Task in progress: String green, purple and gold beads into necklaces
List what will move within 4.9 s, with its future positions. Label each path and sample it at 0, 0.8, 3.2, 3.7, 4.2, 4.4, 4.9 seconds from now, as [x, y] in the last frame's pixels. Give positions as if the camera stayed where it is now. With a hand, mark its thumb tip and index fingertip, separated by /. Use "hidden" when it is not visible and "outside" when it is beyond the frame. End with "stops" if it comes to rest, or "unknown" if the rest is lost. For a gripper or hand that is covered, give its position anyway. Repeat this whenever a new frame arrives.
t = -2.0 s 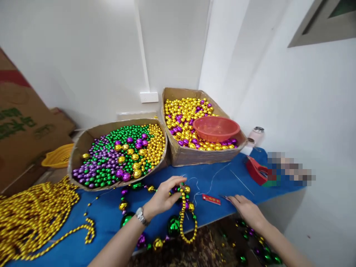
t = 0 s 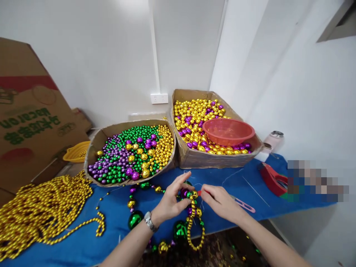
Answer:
red lighter: [200, 194] [201, 192] [223, 208] stops
white beading thread: [227, 178] [227, 178] [227, 178] [227, 178] [227, 178] [193, 179] [192, 183]
right hand: [199, 190]/[206, 201] [193, 189]/[199, 195] unknown

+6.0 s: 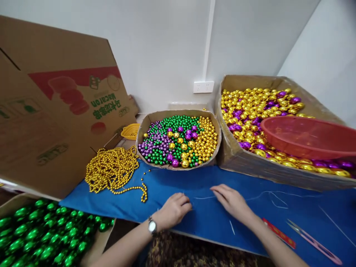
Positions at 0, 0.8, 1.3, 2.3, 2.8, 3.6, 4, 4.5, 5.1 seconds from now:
white beading thread: [209, 197] [226, 197] [230, 198] [240, 201] [245, 205] [249, 204] [250, 202] [246, 204] [243, 205]
long strand of small gold beads: [112, 169] [112, 169] [111, 169] [109, 171] [106, 173] stops
left hand: [189, 208]/[192, 209] [167, 175]/[169, 170] [167, 175]/[170, 174] [190, 193]/[189, 197] [199, 192]/[196, 199] [198, 196]/[200, 200] [196, 195]/[197, 200] [198, 198]/[200, 201] [200, 198]/[202, 198]
right hand: [218, 191]/[211, 190] [197, 191]/[197, 197] [197, 196]/[194, 198] [201, 189]/[199, 190] [205, 196]/[199, 193] [207, 194]/[204, 194] [212, 193]/[209, 194] [203, 201]/[200, 205] [203, 202]/[195, 193]

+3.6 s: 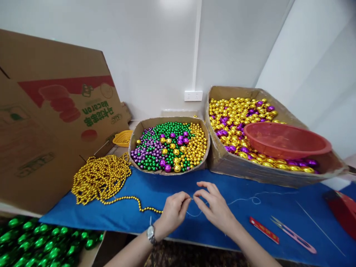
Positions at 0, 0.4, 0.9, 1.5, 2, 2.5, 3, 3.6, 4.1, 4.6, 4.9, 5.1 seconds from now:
white beading thread: [234, 202] [235, 200] [231, 202] [229, 204] [229, 203] [229, 204] [231, 203] [229, 204] [231, 204] [235, 203] [237, 205] [230, 209]
left hand: [190, 199]/[192, 203] [188, 199]/[189, 203] [189, 200]/[191, 204] [192, 201]/[193, 201] [192, 201]/[192, 206] [190, 197]/[192, 203] [190, 201]/[194, 202] [190, 195]/[189, 203] [188, 198]/[189, 204] [183, 199]/[184, 206] [183, 198]/[185, 201] [180, 201]/[182, 192]
right hand: [197, 196]/[195, 197] [203, 195]/[200, 196] [194, 203]/[192, 208] [194, 205]/[187, 197] [198, 201]/[193, 197] [194, 205]/[189, 199] [194, 200]/[191, 202] [192, 195]/[192, 198] [201, 188]/[202, 191] [210, 182]/[212, 184] [211, 183]/[209, 183] [189, 198]/[187, 192]

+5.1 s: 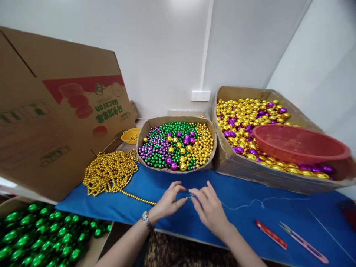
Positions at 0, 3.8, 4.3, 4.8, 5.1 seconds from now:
white beading thread: [236, 208] hidden [248, 181] [229, 211] [223, 217]
left hand: [186, 198]/[187, 190] [117, 156]/[118, 154] [203, 184]/[206, 192] [166, 193]/[163, 194] [163, 210]/[163, 210]

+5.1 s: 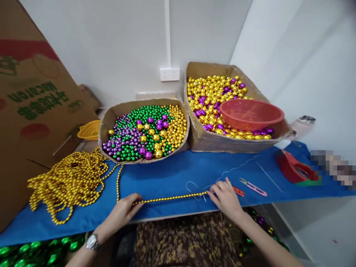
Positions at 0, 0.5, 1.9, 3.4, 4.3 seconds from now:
white beading thread: [199, 190] [201, 192] [196, 185] [196, 180] [203, 149]
long strand of small gold beads: [71, 182] [74, 181] [67, 182] [61, 185] [67, 178]
left hand: [143, 203]/[143, 203] [141, 205]/[140, 206] [140, 191]/[142, 192] [150, 185]/[148, 191] [128, 177]/[128, 178]
right hand: [209, 189]/[212, 193] [209, 192]/[211, 197] [205, 173]/[204, 172] [159, 188]/[156, 179] [215, 140]/[208, 138]

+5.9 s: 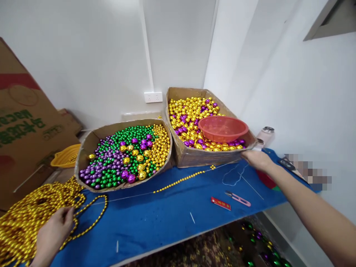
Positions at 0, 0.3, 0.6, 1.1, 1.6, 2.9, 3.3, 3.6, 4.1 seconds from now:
pink thread snips: [238, 198] [238, 198] [238, 198] [238, 198] [238, 198] [199, 179] [191, 183] [165, 201] [177, 188]
white beading thread: [181, 180] [182, 183] [183, 192] [189, 187] [191, 182] [191, 184] [208, 177] [202, 179] [204, 177]
long strand of small gold beads: [36, 215] [35, 216] [31, 218] [33, 218] [41, 218] [28, 227] [25, 230] [25, 231] [21, 230]
left hand: [75, 209]/[73, 214] [77, 208]/[74, 212] [87, 204]/[85, 206] [92, 196]/[91, 197] [123, 201]/[121, 202] [100, 217]/[99, 223] [121, 211]/[120, 218] [128, 212]/[127, 219] [99, 206]/[100, 205]
right hand: [239, 156]/[240, 155] [236, 161]/[236, 159] [233, 156]/[233, 159] [252, 145]/[254, 145] [255, 150]/[257, 146] [199, 181]/[199, 178] [193, 187]/[190, 182] [166, 204]/[163, 197] [178, 191]/[176, 186]

